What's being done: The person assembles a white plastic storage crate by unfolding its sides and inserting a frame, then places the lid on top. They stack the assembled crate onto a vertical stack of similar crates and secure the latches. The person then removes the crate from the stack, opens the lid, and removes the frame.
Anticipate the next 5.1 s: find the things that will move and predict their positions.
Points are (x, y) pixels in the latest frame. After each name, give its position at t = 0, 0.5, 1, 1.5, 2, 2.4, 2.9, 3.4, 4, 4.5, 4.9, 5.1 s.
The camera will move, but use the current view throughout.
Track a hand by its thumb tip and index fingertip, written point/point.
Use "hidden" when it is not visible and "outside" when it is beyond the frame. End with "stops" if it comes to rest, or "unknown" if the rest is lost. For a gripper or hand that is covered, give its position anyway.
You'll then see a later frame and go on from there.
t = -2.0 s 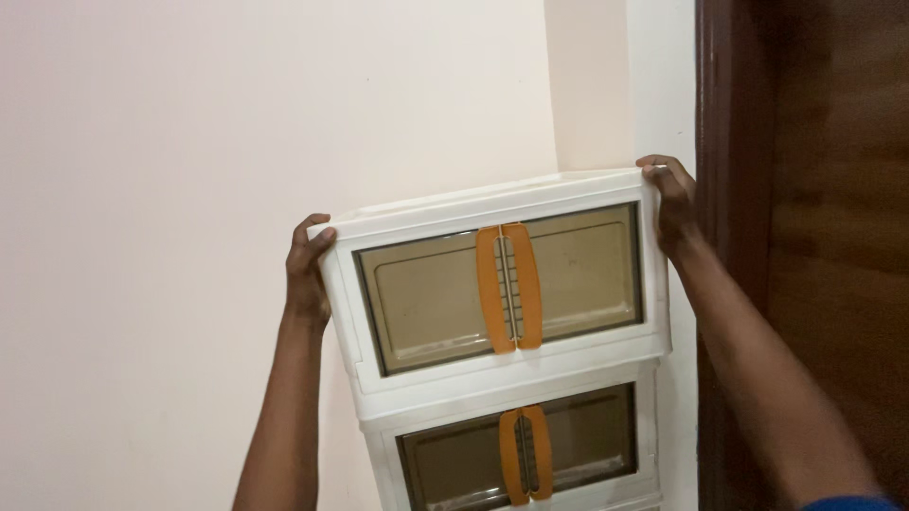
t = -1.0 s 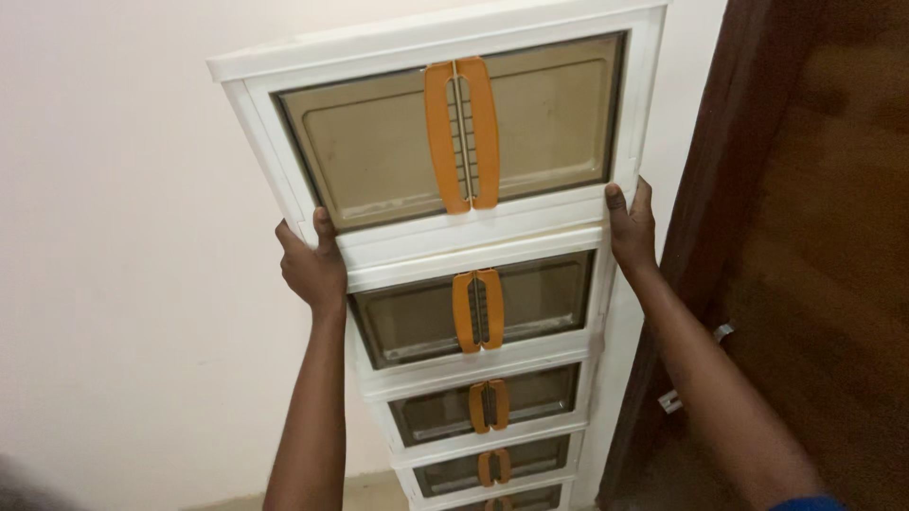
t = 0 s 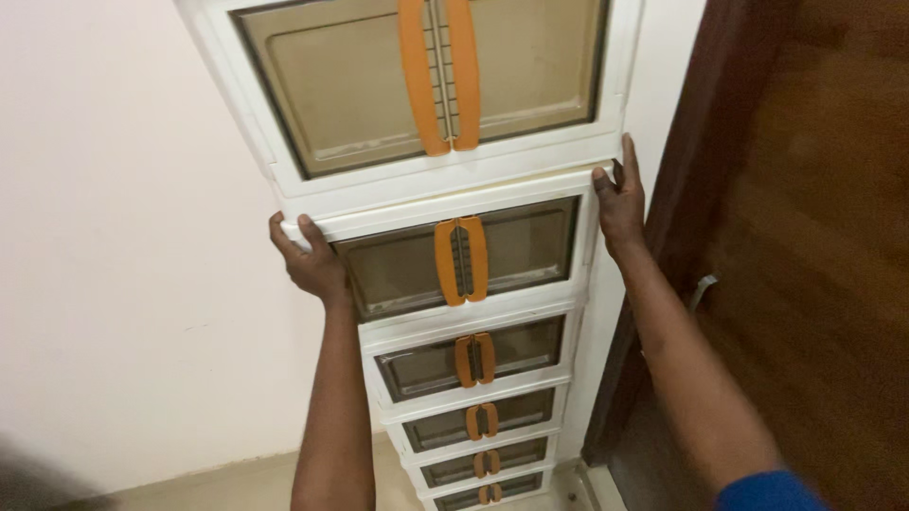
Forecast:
left hand: (301, 217)/(279, 214) (302, 215)/(281, 212) (291, 212)/(276, 212) (296, 212)/(287, 209) (296, 216)/(290, 209) (299, 217)/(293, 214) (309, 220)/(296, 224) (394, 174)/(387, 169) (462, 132)/(441, 115) (462, 136)/(450, 142) stops
right hand: (594, 169)/(628, 138) (597, 170)/(628, 136) (601, 166)/(620, 138) (606, 164)/(626, 139) (604, 168)/(618, 144) (602, 170)/(614, 149) (595, 183)/(615, 154) (515, 138)/(518, 118) (472, 121)/(478, 101) (483, 126)/(487, 117) stops

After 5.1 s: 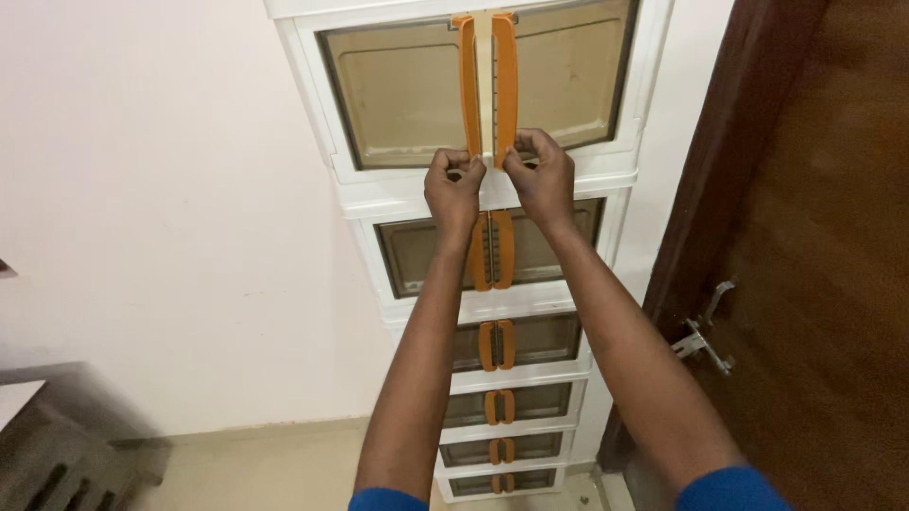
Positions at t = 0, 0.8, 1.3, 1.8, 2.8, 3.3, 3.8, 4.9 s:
left hand: (480, 159)/(469, 165) (480, 157)/(475, 160) (471, 151)/(463, 155) (468, 150)/(461, 156) (480, 140)/(463, 144) (481, 116)/(467, 122) (472, 118)/(462, 125) (461, 214)/(458, 184)
right hand: (505, 149)/(508, 138) (497, 146)/(501, 133) (495, 143)/(498, 129) (499, 139)/(500, 125) (510, 140)/(516, 131) (509, 96)/(511, 99) (511, 103)/(521, 122) (506, 191)/(521, 135)

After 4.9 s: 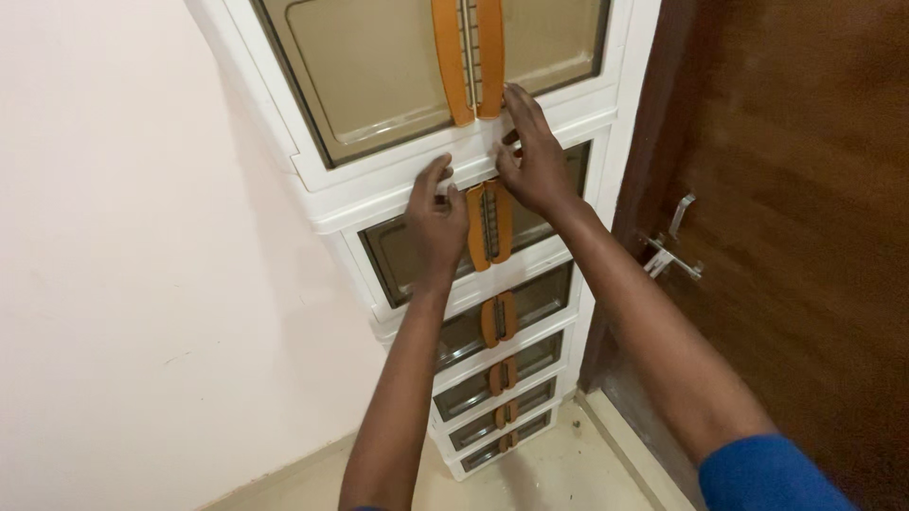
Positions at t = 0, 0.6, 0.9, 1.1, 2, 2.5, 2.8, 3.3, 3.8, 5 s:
white plastic crate with tinted doors and orange latches: (454, 64) (454, 64) (418, 46) (418, 43) (430, 49) (435, 12) (404, 23) (218, 167) outside outside
left hand: (453, 183)/(446, 148) (341, 157)/(318, 130) (304, 133)/(214, 139) (310, 132)/(226, 139) (306, 134)/(255, 140) (290, 109)/(228, 112) (246, 126)/(163, 128) (44, 331)/outside outside outside
right hand: (497, 147)/(507, 80) (568, 77)/(591, 37) (560, 52)/(610, 15) (550, 53)/(595, 16) (561, 48)/(580, 27) (567, 28)/(585, 14) (541, 32)/(559, 10) (389, 121)/(399, 89) (232, 266)/(243, 223) (185, 417)/(191, 367)

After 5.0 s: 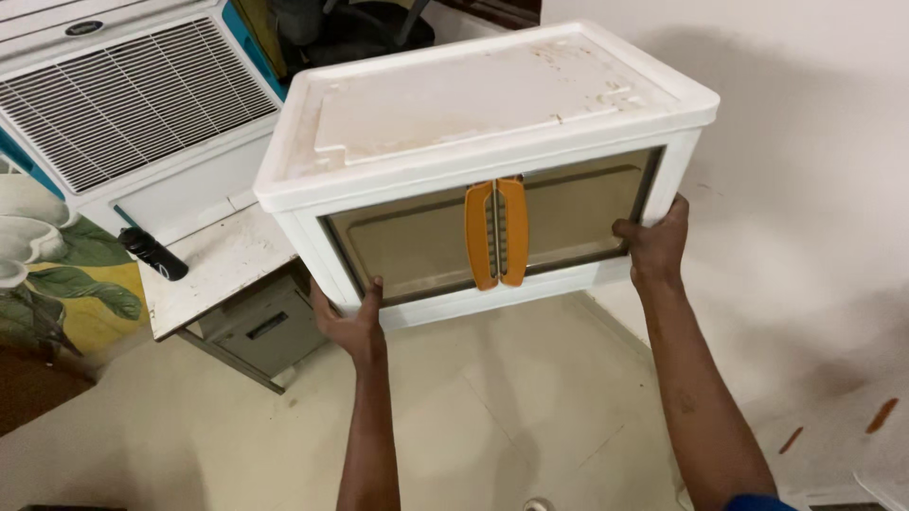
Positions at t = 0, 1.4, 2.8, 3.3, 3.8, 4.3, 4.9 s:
white plastic crate with tinted doors and orange latches: (494, 206) (411, 381) (380, 441) stops
white plastic crate lid: (480, 106) (457, 325) (448, 343) (453, 346) (446, 350) stops
left hand: (377, 280)/(325, 264) (408, 404)/(385, 396) (390, 376)/(374, 376) (385, 382)/(385, 381) (379, 378)/(378, 380) (373, 376)/(369, 376) (375, 375)/(367, 374)
right hand: (612, 228)/(650, 196) (522, 386)/(545, 374) (533, 363)/(546, 368) (539, 369)/(543, 369) (533, 363)/(537, 360) (527, 350)/(531, 349) (508, 354)/(522, 345)

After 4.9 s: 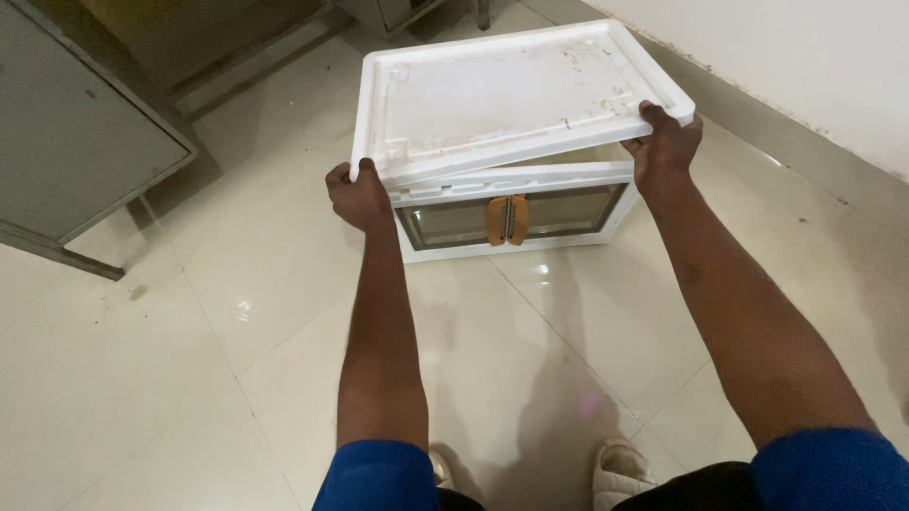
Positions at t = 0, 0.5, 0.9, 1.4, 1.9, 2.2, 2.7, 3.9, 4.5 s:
white plastic crate with tinted doors and orange latches: (508, 192) (508, 192) (508, 192) (508, 192) (508, 192) (508, 192) (508, 192) (508, 192) (550, 156)
white plastic crate lid: (508, 97) (511, 94) (511, 89) (515, 87) (519, 79) (521, 77) (516, 67) (543, 83) (506, 68)
left hand: (366, 162)/(349, 163) (514, 176)/(502, 141) (504, 157)/(508, 135) (499, 148)/(513, 113) (508, 150)/(516, 120) (504, 151)/(517, 117) (499, 126)/(516, 92) (518, 180)/(525, 160) (493, 171)/(495, 159)
right hand: (644, 108)/(666, 96) (605, 122)/(639, 111) (577, 130)/(602, 107) (551, 183)/(537, 155) (465, 222)/(474, 182) (460, 220)/(457, 169) (473, 198)/(475, 169) (688, 111)/(693, 86) (657, 78)/(653, 57)

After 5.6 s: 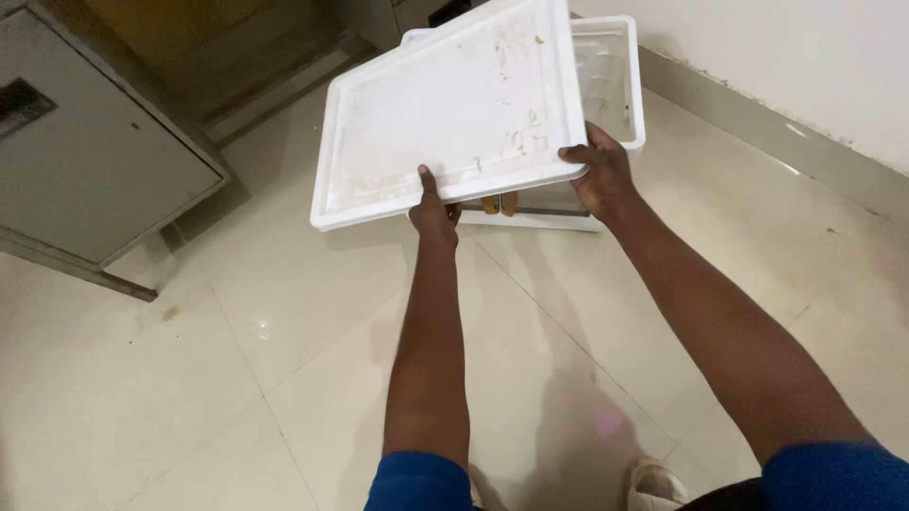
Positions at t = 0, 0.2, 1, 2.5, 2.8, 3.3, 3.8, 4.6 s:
white plastic crate with tinted doors and orange latches: (533, 156) (533, 156) (533, 156) (533, 156) (533, 156) (475, 183) (461, 209) (455, 213)
white plastic crate lid: (452, 114) (412, 148) (348, 251) (299, 362) stops
left hand: (425, 167)/(442, 186) (395, 211)/(411, 224) (400, 237)/(396, 249) (422, 302)/(416, 308) (445, 311)/(432, 317) (430, 267)/(427, 265) (388, 224)/(355, 221) (365, 224)/(367, 232)
right hand: (564, 152)/(560, 121) (508, 179)/(507, 144) (442, 268)/(439, 240) (522, 195)/(519, 171) (536, 201)/(536, 170) (534, 202)/(544, 188) (573, 196)/(577, 202) (623, 193)/(636, 194)

